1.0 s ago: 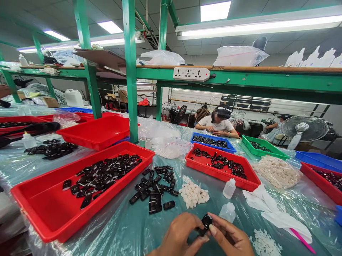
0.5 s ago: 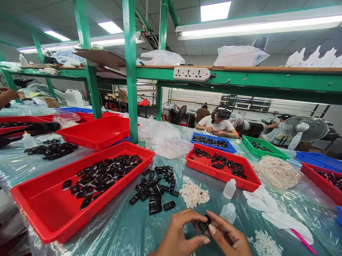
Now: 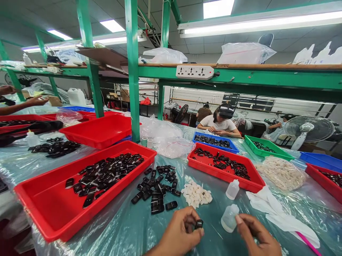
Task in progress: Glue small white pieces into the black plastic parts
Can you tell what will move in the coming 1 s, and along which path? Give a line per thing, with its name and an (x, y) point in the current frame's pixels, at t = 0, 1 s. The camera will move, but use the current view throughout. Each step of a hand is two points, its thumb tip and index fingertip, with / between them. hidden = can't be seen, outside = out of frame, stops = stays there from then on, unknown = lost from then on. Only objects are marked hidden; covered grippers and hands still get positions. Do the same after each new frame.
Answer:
large translucent glue bottle: (230, 218) (240, 216)
left hand: (203, 233)/(199, 227) (212, 241)/(201, 231)
right hand: (239, 216)/(239, 217) (245, 212)/(234, 215)

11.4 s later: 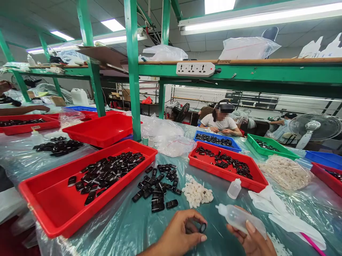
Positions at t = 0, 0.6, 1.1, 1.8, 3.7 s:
black plastic part: (199, 228) (203, 228) (209, 245) (210, 247) (202, 229)
left hand: (207, 241)/(207, 227) (213, 237)/(209, 233) outside/(216, 252) outside (210, 235)/(214, 247)
right hand: (245, 215)/(235, 209) (231, 212)/(239, 208) (223, 213)/(221, 210) (200, 203)/(195, 205) (209, 230)/(204, 226)

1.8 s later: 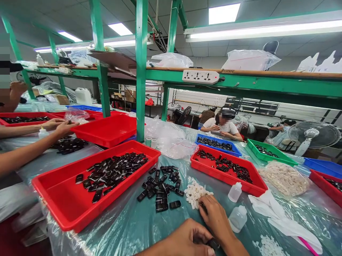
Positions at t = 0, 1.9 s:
black plastic part: (213, 245) (206, 228)
left hand: outside/(222, 255) (214, 233)/(217, 245)
right hand: (203, 204)/(197, 207) (212, 230)/(207, 226)

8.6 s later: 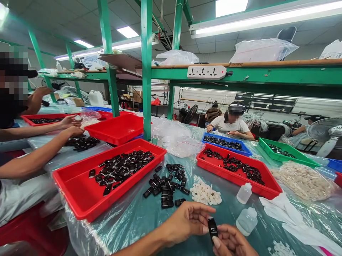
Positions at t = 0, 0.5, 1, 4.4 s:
black plastic part: (213, 229) (212, 231) (209, 230) (209, 235)
left hand: (215, 238)/(218, 215) (216, 241)/(218, 229) (213, 243)/(213, 233) (212, 251)/(212, 235)

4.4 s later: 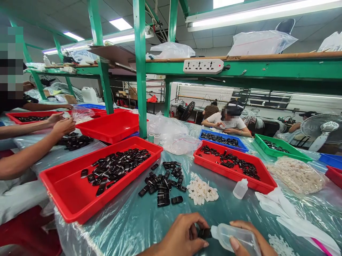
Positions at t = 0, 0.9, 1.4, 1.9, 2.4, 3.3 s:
left hand: (208, 248)/(209, 232) (208, 246)/(210, 233) (203, 246)/(208, 234) (206, 245)/(210, 235) (210, 243)/(212, 237) (212, 255)/(215, 245)

